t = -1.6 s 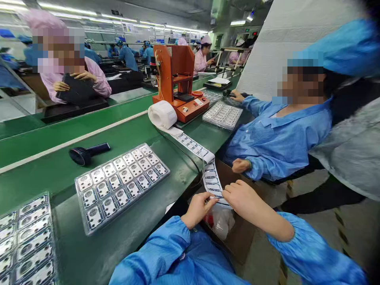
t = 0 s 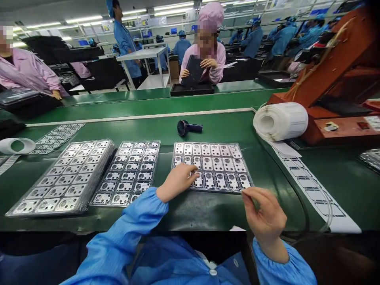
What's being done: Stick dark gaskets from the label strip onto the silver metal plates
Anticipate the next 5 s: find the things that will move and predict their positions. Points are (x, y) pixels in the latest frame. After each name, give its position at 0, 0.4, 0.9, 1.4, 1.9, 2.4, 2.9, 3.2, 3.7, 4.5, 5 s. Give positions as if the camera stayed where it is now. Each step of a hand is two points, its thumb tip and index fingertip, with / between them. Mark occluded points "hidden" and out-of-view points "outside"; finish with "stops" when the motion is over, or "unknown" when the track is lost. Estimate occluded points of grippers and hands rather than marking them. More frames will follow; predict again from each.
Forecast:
silver metal plate: (207, 163) (207, 163) (211, 160) (211, 189) (211, 196) (215, 198) (214, 196) (215, 196) stops
thin dark gasket: (242, 192) (251, 188) (249, 186) (223, 197) (221, 198) (223, 201) (228, 203) (242, 204) (223, 201) (219, 199) (219, 199)
left hand: (200, 177)/(199, 171) (209, 169)/(204, 156) (213, 164)/(213, 159) (217, 193)/(214, 191) (212, 192)/(214, 191) (215, 193)/(218, 194) (211, 186)/(218, 194) (210, 185)/(217, 194) (211, 186)/(221, 194) stops
right hand: (243, 194)/(242, 193) (251, 193)/(251, 192) (250, 193)/(251, 192) (225, 202)/(226, 204) (224, 201)/(224, 201) (224, 205)/(225, 205) (227, 206)/(230, 205) (236, 205)/(239, 207) (223, 206)/(224, 206) stops

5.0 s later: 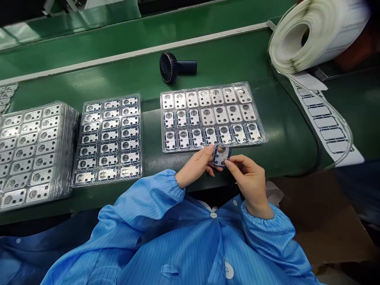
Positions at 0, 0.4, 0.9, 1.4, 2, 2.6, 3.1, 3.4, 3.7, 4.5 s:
left hand: (215, 143)/(224, 150) (223, 152)/(224, 151) (224, 160)/(223, 151) (224, 160)/(223, 151) (221, 159)/(222, 150) (219, 158)/(221, 151) (219, 158)/(221, 151) (219, 159)/(221, 151) (219, 159)/(221, 151) (216, 148)/(222, 152)

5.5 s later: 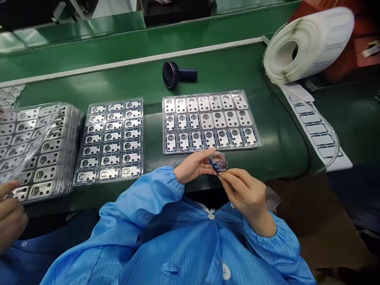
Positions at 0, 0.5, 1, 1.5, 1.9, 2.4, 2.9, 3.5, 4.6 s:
silver metal plate: (218, 162) (220, 163) (213, 177) (212, 178) (216, 174) (219, 165) (217, 169) (228, 163) (224, 160)
thin dark gasket: (219, 164) (219, 167) (215, 179) (216, 182) (217, 176) (219, 167) (218, 170) (229, 164) (225, 161)
left hand: (215, 146)/(225, 157) (214, 148)/(222, 157) (221, 159)/(231, 158) (222, 155)/(231, 163) (226, 168)/(229, 165) (221, 162)/(229, 158) (223, 162)/(227, 158) (228, 163)/(234, 165) (227, 164)/(225, 160)
right hand: (224, 176)/(219, 174) (224, 182)/(218, 180) (225, 184)/(219, 182) (228, 178)/(223, 178) (233, 181)/(225, 181) (225, 183)/(219, 182) (229, 174)/(224, 173) (233, 166)/(233, 167) (229, 170)/(228, 166)

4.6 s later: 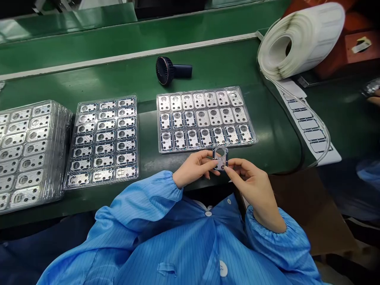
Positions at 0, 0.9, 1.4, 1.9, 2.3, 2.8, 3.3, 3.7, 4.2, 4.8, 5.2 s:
silver metal plate: (220, 158) (220, 159) (216, 157) (216, 157) (217, 156) (220, 157) (221, 159) (221, 161) (207, 143) (206, 149) (208, 152)
thin dark gasket: (221, 159) (220, 160) (219, 158) (224, 157) (226, 158) (234, 167) (241, 169) (246, 173) (253, 164) (233, 153) (230, 155)
left hand: (224, 162)/(221, 158) (223, 164)/(221, 161) (217, 162)/(215, 148) (222, 158)/(221, 151) (224, 163)/(222, 149) (228, 173)/(223, 154) (228, 176)/(223, 155) (226, 176)/(223, 157) (215, 154)/(212, 138) (223, 161)/(211, 145) (226, 165)/(213, 151)
right hand: (226, 168)/(225, 164) (227, 169)/(225, 166) (226, 166)/(223, 163) (223, 168)/(227, 162) (221, 168)/(229, 162) (228, 173)/(236, 166) (238, 176)/(246, 167) (244, 178)/(250, 171) (251, 177)/(257, 167) (239, 162)/(238, 158) (234, 163)/(233, 161)

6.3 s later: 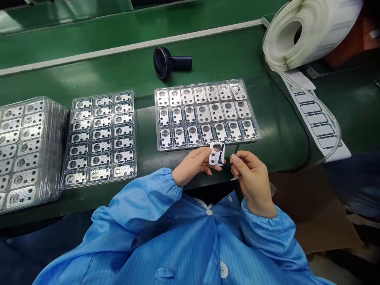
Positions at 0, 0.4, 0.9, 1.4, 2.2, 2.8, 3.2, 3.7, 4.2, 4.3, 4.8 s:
thin dark gasket: (229, 153) (222, 155) (220, 155) (219, 155) (219, 154) (219, 154) (219, 153) (219, 153) (219, 153) (218, 152) (215, 152)
left hand: (215, 147)/(221, 152) (214, 142)/(222, 152) (215, 144)/(223, 152) (215, 144)/(222, 153) (221, 162)/(221, 153) stops
right hand: (231, 157)/(232, 157) (224, 160)/(225, 160) (223, 160)/(224, 160) (223, 159)/(224, 160) (223, 160)/(224, 160) (223, 160)/(223, 160) (222, 162)/(224, 160) (223, 161)/(224, 160) (223, 161)/(223, 160) (224, 161)/(222, 159) (227, 163)/(222, 158)

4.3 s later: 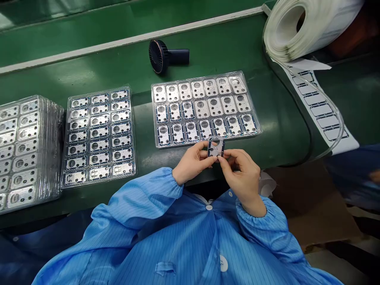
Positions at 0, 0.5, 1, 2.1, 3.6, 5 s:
silver metal plate: (216, 148) (213, 146) (215, 148) (219, 149) (221, 153) (214, 159)
thin dark gasket: (216, 148) (214, 148) (216, 148) (219, 150) (221, 154) (214, 160)
left hand: (221, 158)/(217, 146) (219, 156)/(215, 145) (221, 159)/(217, 147) (223, 162)/(219, 152) (220, 153)/(220, 150) (219, 145)/(214, 146)
right hand: (223, 156)/(221, 155) (225, 159)/(220, 154) (224, 155)/(223, 153) (224, 152)/(224, 149) (229, 148)/(222, 149) (232, 154)/(226, 154)

